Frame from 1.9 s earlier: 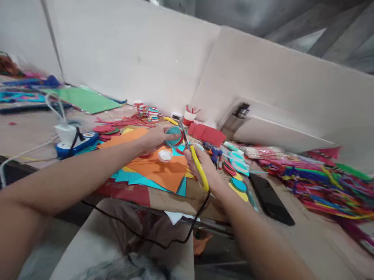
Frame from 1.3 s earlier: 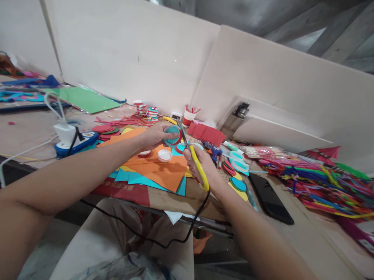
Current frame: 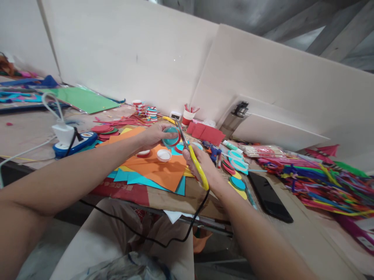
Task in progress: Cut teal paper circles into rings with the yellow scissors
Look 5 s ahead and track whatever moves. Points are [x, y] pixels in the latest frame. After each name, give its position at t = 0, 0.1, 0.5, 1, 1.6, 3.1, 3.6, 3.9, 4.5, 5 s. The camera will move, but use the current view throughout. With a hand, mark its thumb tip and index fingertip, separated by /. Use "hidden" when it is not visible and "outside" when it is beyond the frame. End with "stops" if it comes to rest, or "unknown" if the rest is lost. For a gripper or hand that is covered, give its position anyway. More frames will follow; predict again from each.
left hand: [180, 135]/[176, 137] [179, 134]/[176, 137] [181, 135]/[177, 138] [181, 135]/[175, 138] [181, 132]/[179, 129] [180, 133]/[177, 128] [179, 129]/[178, 128] [180, 131]/[177, 129] [180, 132]/[177, 131] [180, 131]/[177, 132]

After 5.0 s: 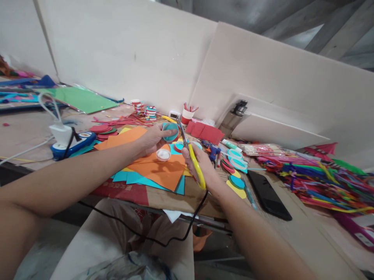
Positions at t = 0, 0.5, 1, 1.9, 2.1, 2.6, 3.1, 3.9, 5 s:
yellow-handled scissors: [191, 152] [191, 152] [191, 152] [191, 151] [192, 151] [192, 152] [192, 152] [189, 154] [184, 155]

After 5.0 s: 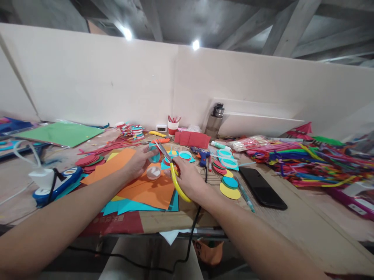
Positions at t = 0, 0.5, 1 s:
left hand: [161, 152]/[159, 149] [160, 151]/[159, 149] [157, 145]/[159, 146]

